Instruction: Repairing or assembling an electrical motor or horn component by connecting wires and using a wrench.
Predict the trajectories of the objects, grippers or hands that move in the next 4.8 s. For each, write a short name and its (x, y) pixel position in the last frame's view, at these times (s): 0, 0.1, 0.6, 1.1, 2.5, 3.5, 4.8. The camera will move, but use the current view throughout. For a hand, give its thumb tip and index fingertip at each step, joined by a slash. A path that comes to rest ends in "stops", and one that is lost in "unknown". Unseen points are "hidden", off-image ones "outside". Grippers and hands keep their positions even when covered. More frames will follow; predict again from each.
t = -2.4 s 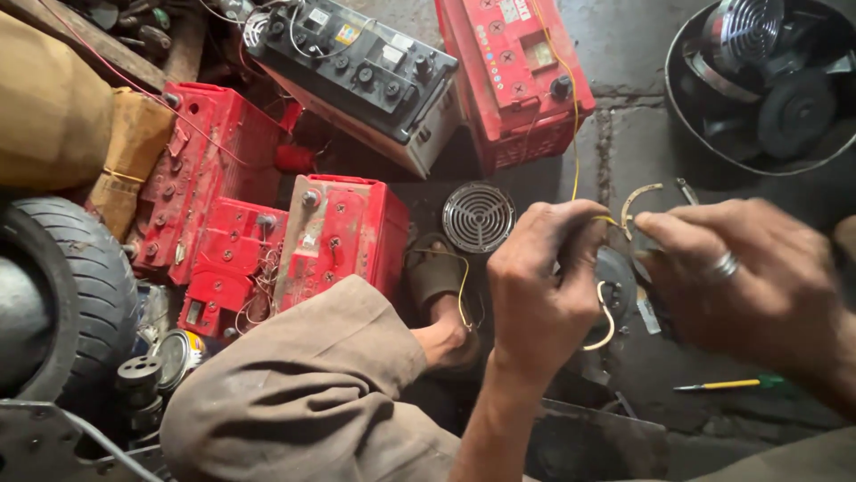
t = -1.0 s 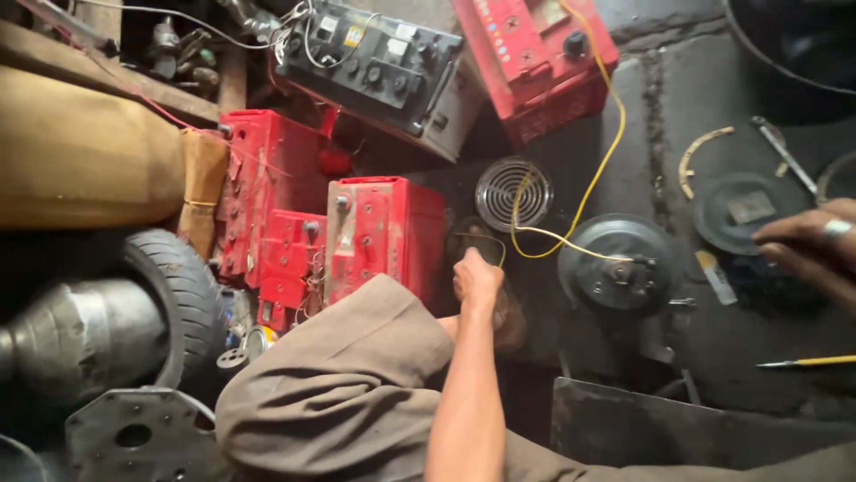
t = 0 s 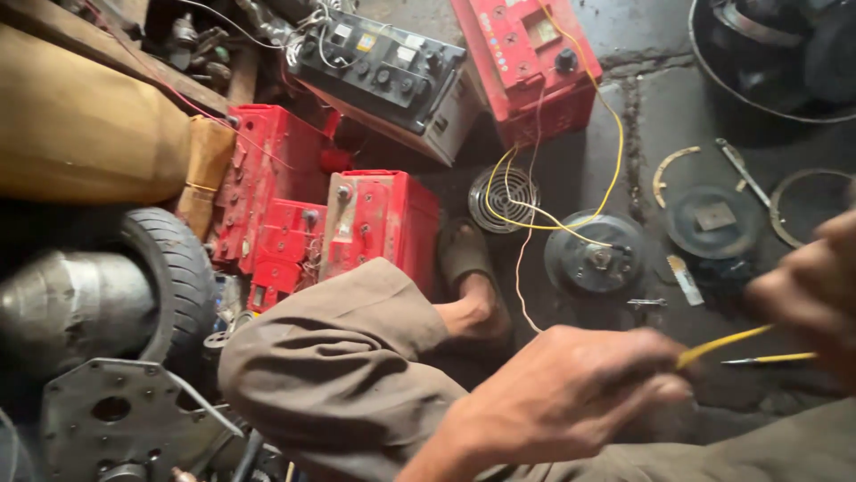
thin pink wire: (524, 248) (540, 235) (449, 177) (376, 123) (486, 201) (617, 176) (632, 188)
short yellow wire: (725, 341) (778, 334) hidden hidden hidden hidden hidden
left hand: (660, 380)/(661, 356) (617, 409)/(622, 385) (355, 227)/(370, 205) (288, 176)/(300, 166) (632, 282)/(626, 244) (551, 271)/(537, 273) (549, 270)/(532, 270)
right hand: (721, 256)/(660, 237) (717, 269)/(659, 251) (703, 301)/(658, 293) unknown

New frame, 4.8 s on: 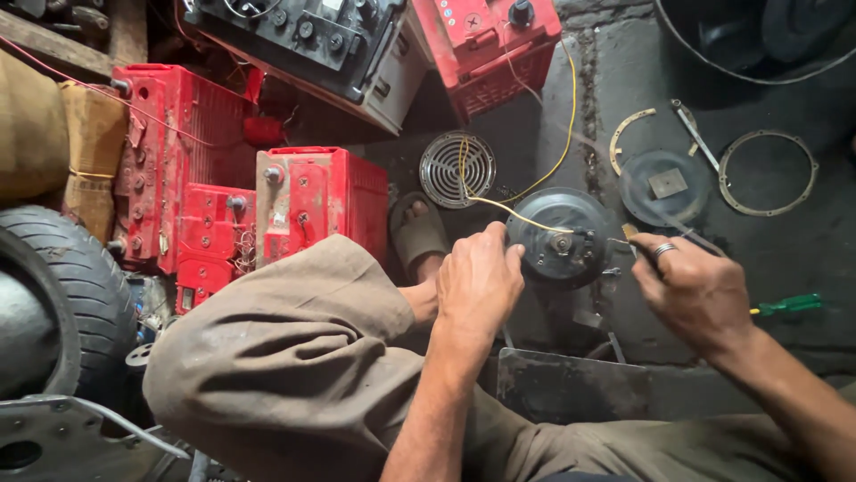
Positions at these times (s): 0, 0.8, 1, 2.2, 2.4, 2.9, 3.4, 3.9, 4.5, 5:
round grey horn housing: (558, 238) (559, 234) (559, 235) (577, 234) (601, 249) (585, 244) (585, 239) (562, 296) (509, 454) (510, 474)
thin pink wire: (599, 154) (582, 156) (580, 154) (558, 159) (583, 154) (578, 135) (581, 122) (592, 147) (595, 153) (595, 178)
left hand: (520, 245)/(502, 246) (521, 242)/(503, 245) (521, 241)/(503, 246) (596, 287)/(546, 213) (571, 282)/(579, 241) (582, 263)/(531, 217) (562, 244)/(532, 210) (565, 310)/(495, 299) (444, 478)/(470, 458) outside
right hand: (630, 264)/(624, 242) (623, 265)/(622, 249) (622, 262)/(624, 248) (657, 185)/(649, 182) (670, 184)/(659, 182) (674, 202)/(673, 200) (646, 236)/(646, 225) (683, 226)/(667, 219) (607, 337)/(596, 308) (570, 374)/(563, 339)

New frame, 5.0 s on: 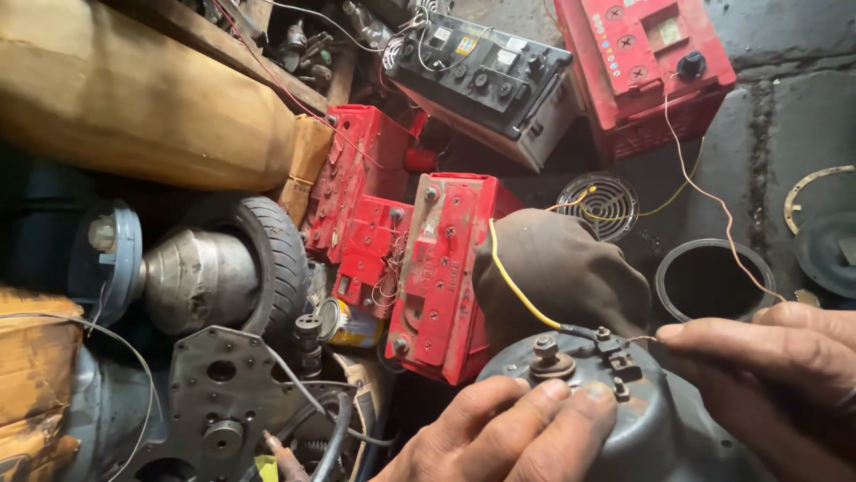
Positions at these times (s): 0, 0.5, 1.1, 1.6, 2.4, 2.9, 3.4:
round grey horn housing: (609, 408) (621, 398) (627, 402) (627, 404) (624, 408) (627, 407) (627, 401)
thin pink wire: (720, 204) (716, 205) (722, 205) (720, 202) (698, 222) (699, 224) (723, 230)
left hand: (569, 434)/(592, 409) (593, 439)/(604, 385) (592, 426)/(619, 393) (590, 421)/(615, 392) (612, 441)/(618, 403) (632, 456)/(617, 399) (629, 445)/(608, 390)
right hand: (677, 382)/(672, 339) (694, 371)/(697, 334) (690, 352)/(683, 320) (687, 353)/(680, 317) (749, 387)/(732, 356) (748, 412)/(748, 385) (822, 455)/(812, 428)

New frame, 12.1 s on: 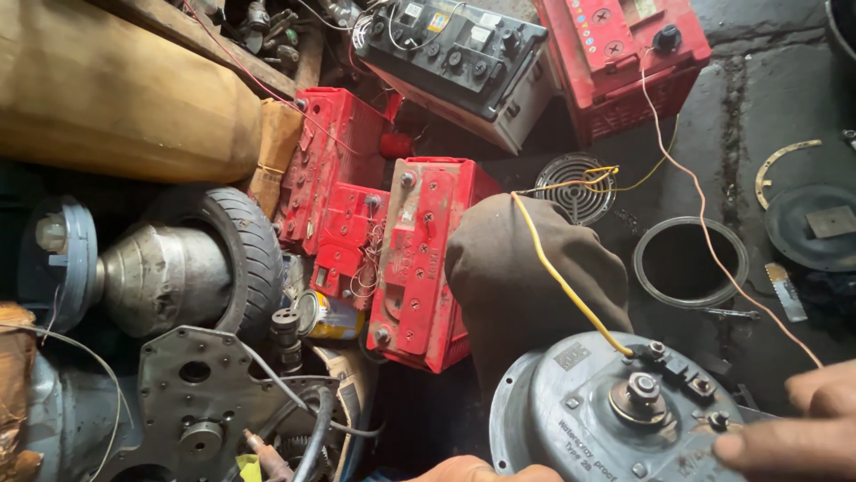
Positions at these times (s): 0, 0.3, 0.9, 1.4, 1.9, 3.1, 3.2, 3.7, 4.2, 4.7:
round grey horn housing: hidden hidden (529, 276) (547, 272) (547, 272) (545, 277) (545, 278) (548, 278) (554, 245) (663, 287)
thin pink wire: hidden hidden hidden (679, 175) (668, 176) (651, 158) (651, 159) (659, 158) (670, 156) (680, 160)

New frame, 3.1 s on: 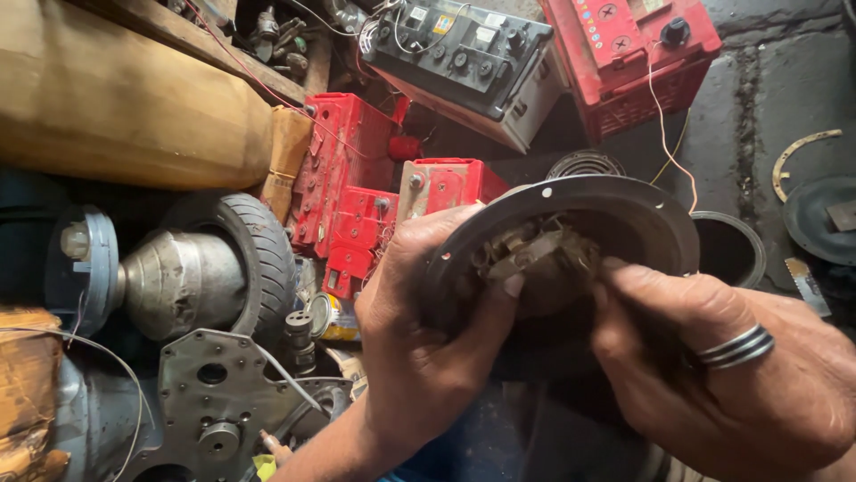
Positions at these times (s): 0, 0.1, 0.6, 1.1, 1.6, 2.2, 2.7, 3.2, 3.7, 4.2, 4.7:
round grey horn housing: (559, 274) (559, 275) (563, 276) (568, 241) (679, 282) (665, 341) (655, 338) (657, 343) (651, 343) (647, 345) (646, 331)
thin pink wire: (666, 150) (666, 151) (673, 150) (685, 148) (693, 151) (729, 174) (716, 163) (706, 167) (705, 171) stops
left hand: (511, 274)/(475, 226) (511, 276)/(477, 224) (513, 278)/(476, 229) (480, 193)/(486, 159) (634, 194)/(635, 229) (617, 248)/(579, 277) (606, 263)/(606, 266) (595, 280)/(590, 275) (599, 281)/(592, 275) (601, 281)/(591, 279) (599, 276)/(589, 270)
right hand: (603, 298)/(621, 269) (603, 298)/(626, 270) (609, 309)/(628, 282) (660, 296)/(667, 251) (772, 299)/(778, 260) (762, 343)/(741, 306) (748, 387)/(690, 323) (719, 393)/(679, 339) (726, 415)/(682, 345) (744, 400)/(691, 338) (747, 427)/(707, 351)

